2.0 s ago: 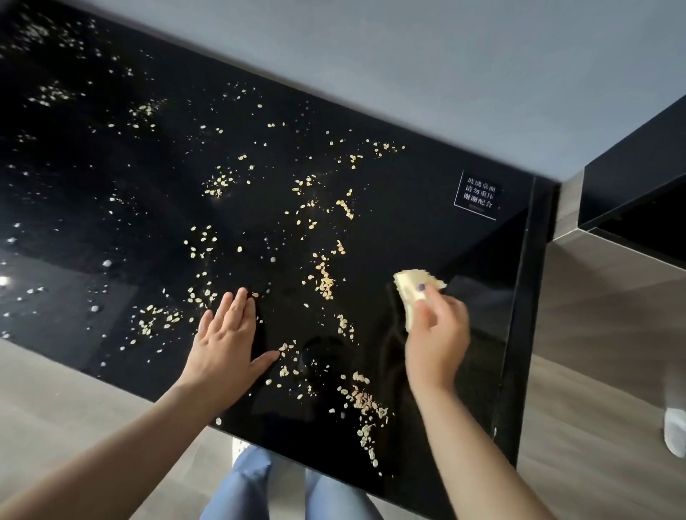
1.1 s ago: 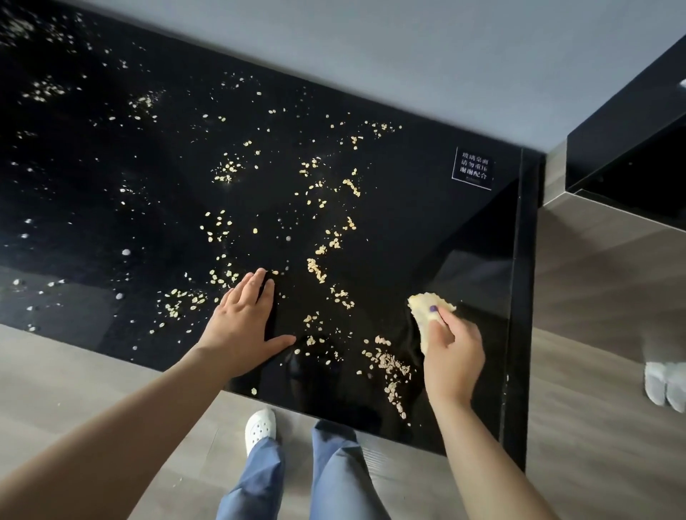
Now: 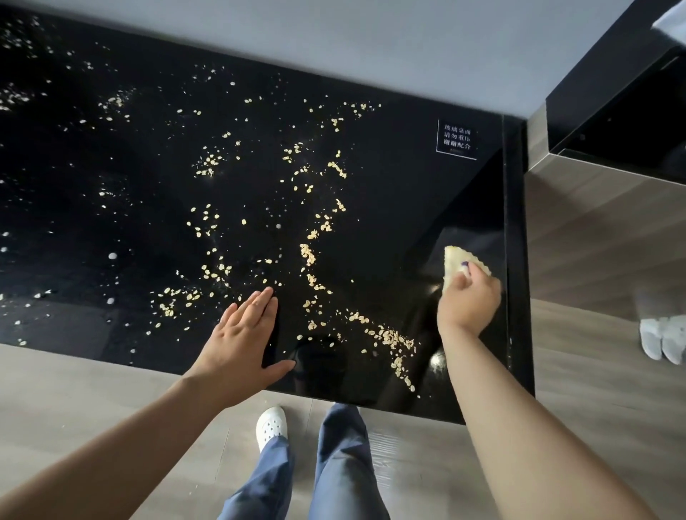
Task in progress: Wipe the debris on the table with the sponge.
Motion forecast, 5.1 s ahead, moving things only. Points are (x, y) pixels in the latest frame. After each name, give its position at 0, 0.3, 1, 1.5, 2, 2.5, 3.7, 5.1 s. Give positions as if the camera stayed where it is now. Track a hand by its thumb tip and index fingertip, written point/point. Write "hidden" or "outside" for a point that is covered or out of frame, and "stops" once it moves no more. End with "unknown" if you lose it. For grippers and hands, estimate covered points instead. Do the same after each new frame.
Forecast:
pale yellow sponge: (459, 265) (339, 283) (376, 319) (425, 355) (303, 328) (358, 306) (342, 225) (305, 183)
left hand: (300, 353)/(276, 286) (299, 356)/(277, 290) (294, 361)/(276, 294) (290, 365)/(276, 295) (248, 359)/(231, 295) (229, 367)/(201, 295) (227, 276)/(209, 257) (263, 212)/(235, 177)
right hand: (462, 274)/(467, 265) (353, 289)/(349, 277) (380, 336)/(383, 318) (435, 370)/(436, 354) (307, 343)/(313, 324) (355, 321)/(362, 305) (355, 231)/(351, 219) (315, 188)/(310, 180)

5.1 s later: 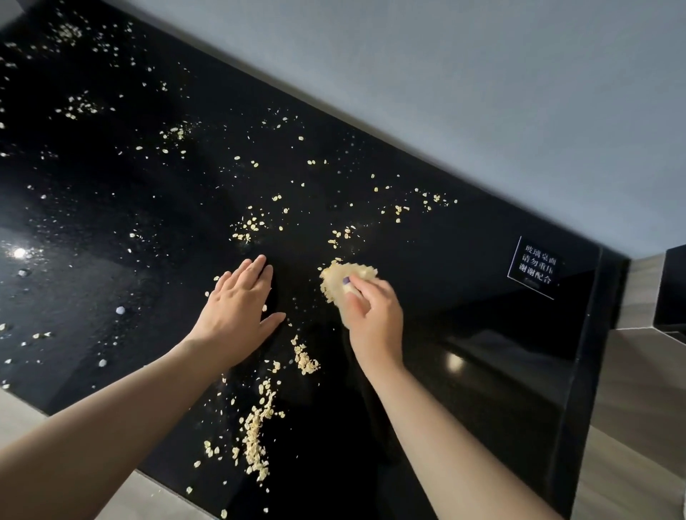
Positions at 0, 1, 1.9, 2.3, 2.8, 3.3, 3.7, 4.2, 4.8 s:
pale yellow sponge: (343, 282) (447, 193) (398, 175) (360, 169) (358, 204) (305, 269) (358, 200) (369, 129) (296, 205)
left hand: (287, 306)/(270, 256) (299, 320)/(276, 254) (298, 325)/(272, 266) (297, 326)/(272, 265) (301, 320)/(276, 257) (292, 313)/(272, 256) (262, 279)/(249, 232) (252, 254)/(231, 180) (247, 252)/(232, 188)
right hand: (353, 293)/(350, 278) (459, 209)/(457, 190) (411, 186)/(404, 171) (371, 176)/(365, 167) (375, 213)/(364, 198) (320, 280)/(309, 264) (374, 209)/(365, 193) (380, 129)/(376, 122) (311, 214)/(297, 202)

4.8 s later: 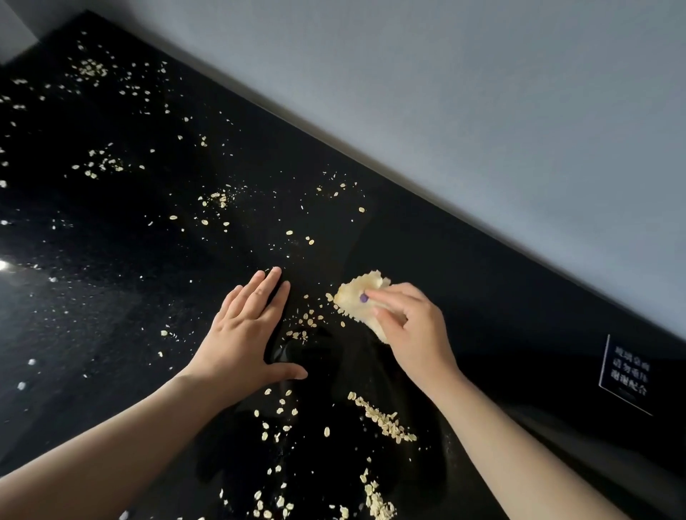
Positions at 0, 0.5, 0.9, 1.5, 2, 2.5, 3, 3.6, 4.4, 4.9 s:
pale yellow sponge: (361, 297) (387, 196) (337, 291) (369, 273) (397, 211) (321, 208) (353, 174) (267, 253) (273, 330) (133, 333)
left hand: (314, 372)/(287, 274) (314, 371)/(287, 275) (313, 368)/(284, 271) (314, 370)/(285, 270) (293, 350)/(274, 279) (242, 334)/(214, 252) (243, 333)/(214, 251) (248, 330)/(210, 248) (124, 394)/(111, 330) outside
right hand: (379, 309)/(363, 293) (396, 205)/(392, 197) (355, 301)/(340, 286) (385, 288)/(374, 271) (412, 218)/(402, 206) (336, 218)/(328, 206) (366, 178)/(359, 168) (281, 262)/(272, 249) (295, 331)/(283, 314) (144, 334)/(145, 320)

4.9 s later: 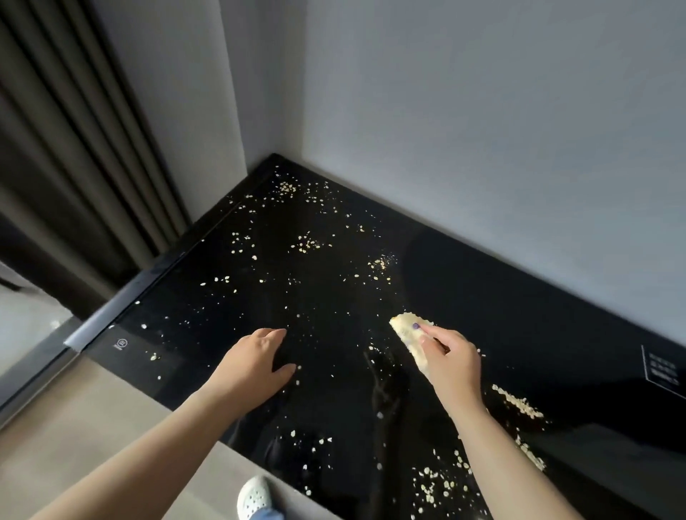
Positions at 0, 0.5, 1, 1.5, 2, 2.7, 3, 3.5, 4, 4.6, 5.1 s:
pale yellow sponge: (411, 331) (419, 294) (420, 241) (397, 231) (407, 234) (369, 275) (399, 209) (349, 263) (378, 202) (346, 233) (338, 200)
left hand: (298, 359)/(287, 321) (301, 328)/(295, 290) (330, 286)/(322, 252) (329, 289)/(312, 264) (329, 290)/(311, 266) (328, 291)/(309, 266) (328, 291)/(309, 266) (328, 292)/(309, 268) (328, 292)/(308, 270) (295, 264)/(278, 245) (298, 263)/(279, 225)
right hand: (422, 330)/(415, 324) (430, 295)/(425, 289) (431, 240)/(429, 237) (406, 236)/(401, 229) (418, 241)/(413, 232) (380, 281)/(372, 272) (407, 211)/(404, 206) (361, 269)/(352, 262) (388, 203)/(384, 198) (359, 235)/(352, 232) (346, 203)/(343, 199)

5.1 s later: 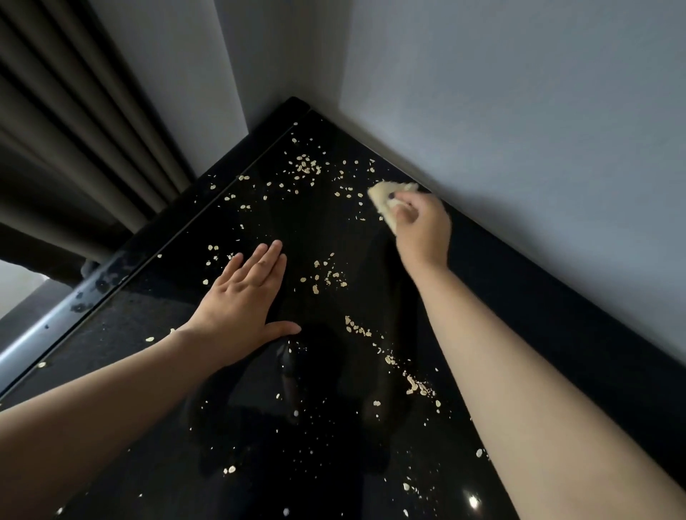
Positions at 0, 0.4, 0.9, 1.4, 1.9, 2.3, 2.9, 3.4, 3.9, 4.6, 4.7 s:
pale yellow sponge: (388, 198) (352, 279) (390, 166) (338, 286) (375, 160) (298, 247) (352, 144) (284, 210) (314, 116) (286, 84) (284, 94)
left hand: (306, 321)/(284, 242) (309, 321)/(283, 242) (307, 320)/(282, 242) (309, 320)/(283, 243) (254, 289)/(242, 223) (235, 272)/(214, 208) (202, 258)/(191, 217) (172, 210)/(172, 230) (171, 209)/(168, 226) (168, 208)/(170, 221) (168, 208)/(172, 218)
right hand: (400, 207)/(396, 196) (375, 288)/(361, 275) (404, 170)/(403, 163) (351, 298)/(340, 289) (391, 158)/(386, 152) (312, 260)/(301, 247) (364, 142)/(361, 135) (303, 215)/(289, 204) (322, 118)/(320, 112) (296, 84)/(292, 78) (287, 90)/(287, 86)

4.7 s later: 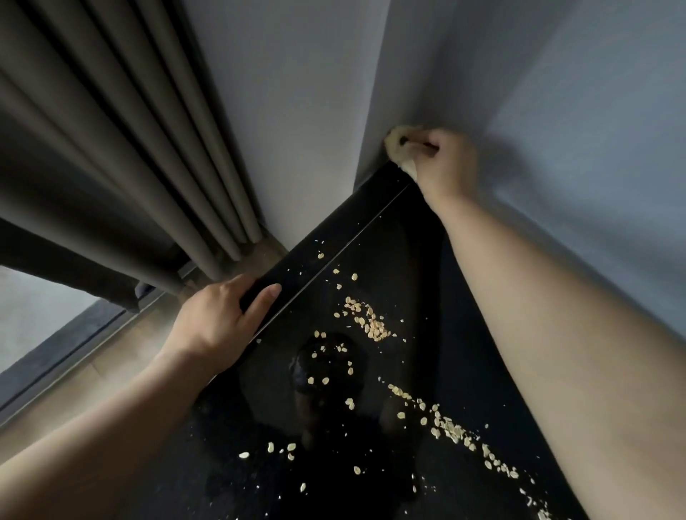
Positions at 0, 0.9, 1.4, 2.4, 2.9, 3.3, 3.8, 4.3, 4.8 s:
pale yellow sponge: (404, 147) (351, 190) (330, 306) (272, 379) (271, 373) (350, 291) (315, 445) (419, 285) (353, 442)
left hand: (276, 288)/(267, 285) (276, 288)/(261, 290) (274, 289)/(259, 289) (179, 373)/(164, 389) (175, 370)/(169, 386) (176, 369)/(172, 382) (177, 368)/(171, 382) (177, 368)/(177, 372) (176, 370)/(175, 379)
right hand: (410, 144)/(407, 137) (367, 193)/(357, 181) (352, 307)/(338, 298) (297, 375)/(273, 370) (294, 379)/(272, 372) (375, 299)/(354, 287) (339, 454)/(311, 451) (436, 297)/(423, 282) (380, 454)/(358, 444)

